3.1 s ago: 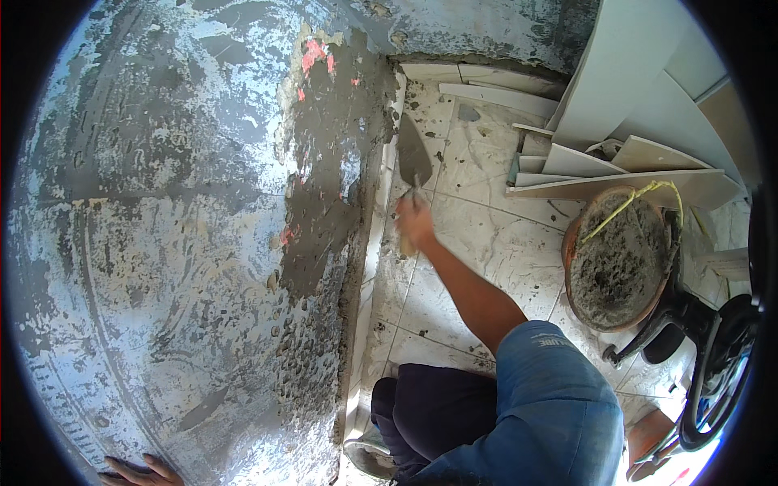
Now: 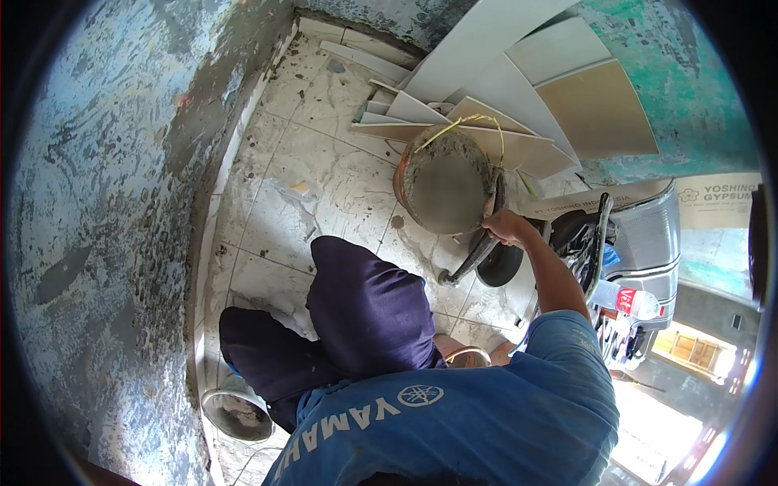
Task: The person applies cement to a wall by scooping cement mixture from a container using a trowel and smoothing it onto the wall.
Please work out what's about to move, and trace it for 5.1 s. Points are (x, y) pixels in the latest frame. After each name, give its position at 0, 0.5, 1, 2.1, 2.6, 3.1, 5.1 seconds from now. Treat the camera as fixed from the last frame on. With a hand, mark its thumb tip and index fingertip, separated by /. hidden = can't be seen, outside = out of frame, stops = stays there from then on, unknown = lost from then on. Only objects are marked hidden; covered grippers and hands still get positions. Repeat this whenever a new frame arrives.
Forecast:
metal trowel with wooden handle: (498, 200) (465, 220) (437, 208) (227, 134) (333, 142) (270, 104) (510, 190)
right hand: (484, 223)/(494, 236) (472, 249)/(473, 261) (444, 237)/(442, 248) (213, 181)/(221, 177) (312, 161)/(311, 165) (258, 125)/(254, 130) (525, 202)/(537, 204)

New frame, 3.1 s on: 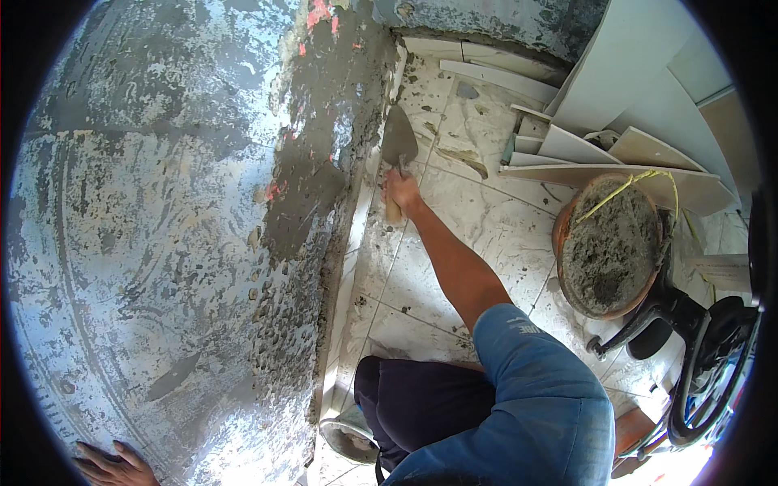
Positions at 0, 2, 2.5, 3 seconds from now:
metal trowel with wooden handle: (399, 146) (678, 272) (618, 297) (603, 283)
right hand: (389, 172)/(386, 176) (691, 294)/(702, 292) (626, 328)/(626, 344) (601, 313)/(593, 328)

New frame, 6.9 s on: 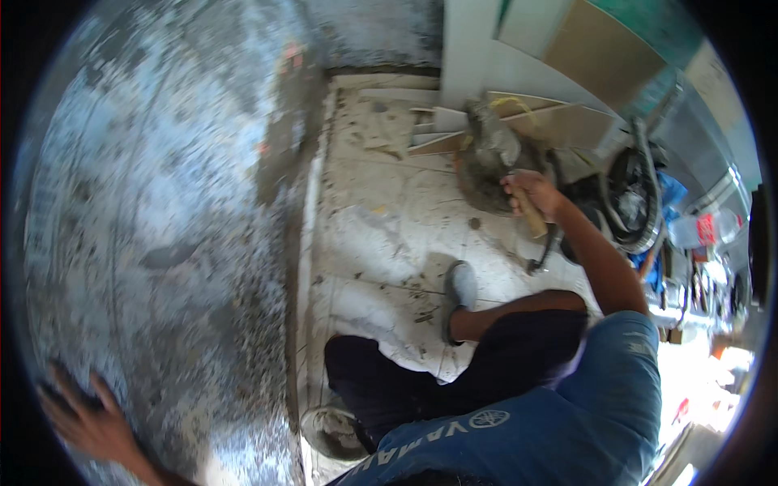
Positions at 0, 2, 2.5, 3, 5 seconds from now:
metal trowel with wooden handle: (501, 148) (548, 155) (529, 191) (504, 137) (537, 165)
right hand: (511, 177)/(506, 186) (579, 172)/(579, 168) (547, 205)/(555, 215) (509, 171)/(504, 179) (557, 185)/(570, 183)

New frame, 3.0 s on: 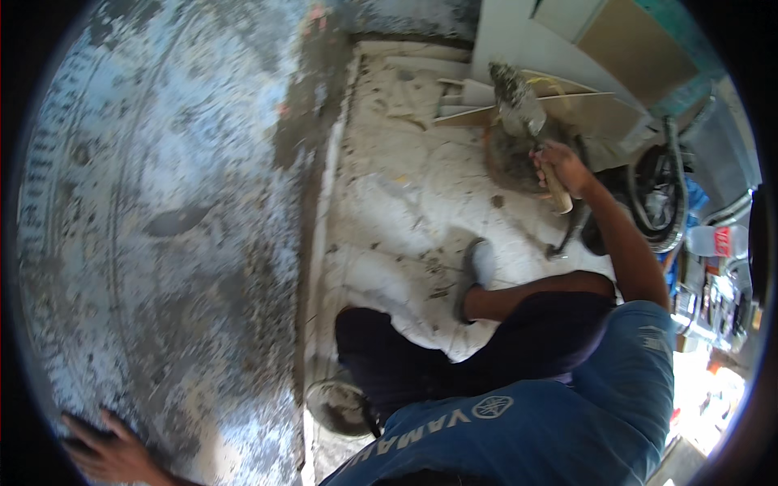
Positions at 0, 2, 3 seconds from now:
metal trowel with wooden handle: (525, 117) (556, 148) (513, 132)
right hand: (529, 152)/(523, 159) (576, 170)/(588, 169) (519, 168)/(509, 173)

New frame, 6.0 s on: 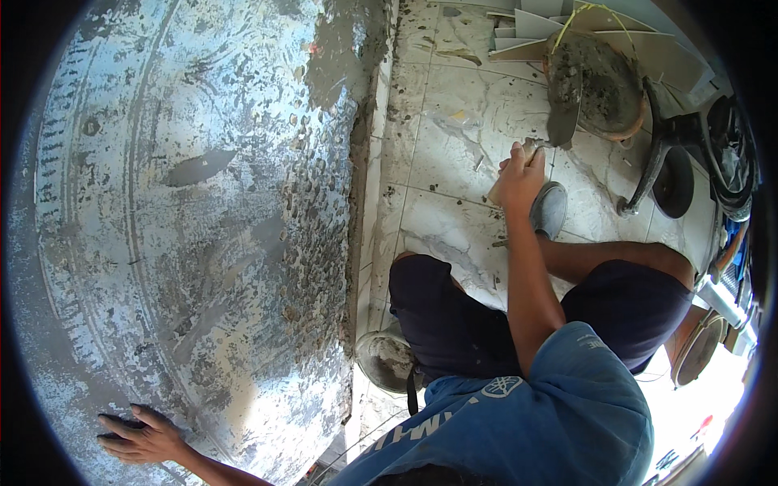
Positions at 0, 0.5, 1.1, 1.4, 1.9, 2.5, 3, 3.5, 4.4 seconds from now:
metal trowel with wooden handle: (560, 122) (382, 194) (385, 155) (375, 148) (405, 165) (398, 174) (391, 169) (391, 165) (517, 128)
right hand: (509, 151)/(508, 151) (382, 244)/(389, 241) (367, 181)/(370, 187) (359, 177)/(362, 184) (407, 191)/(402, 199) (384, 211)/(390, 213) (397, 199)/(401, 207) (400, 193)/(398, 200) (469, 159)/(467, 159)

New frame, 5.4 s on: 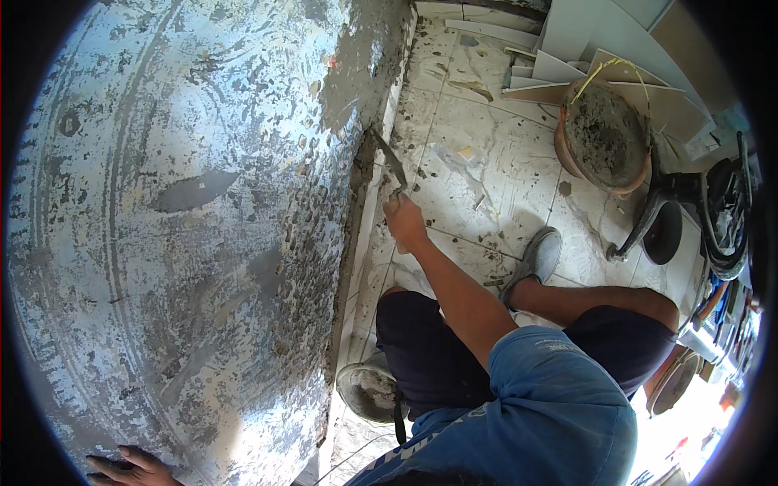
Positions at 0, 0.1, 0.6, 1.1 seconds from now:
metal trowel with wooden handle: (394, 165) (391, 164) (402, 140) (365, 164)
right hand: (387, 202)/(400, 198) (386, 199)/(398, 195) (383, 170)/(385, 175) (363, 198)/(354, 199)

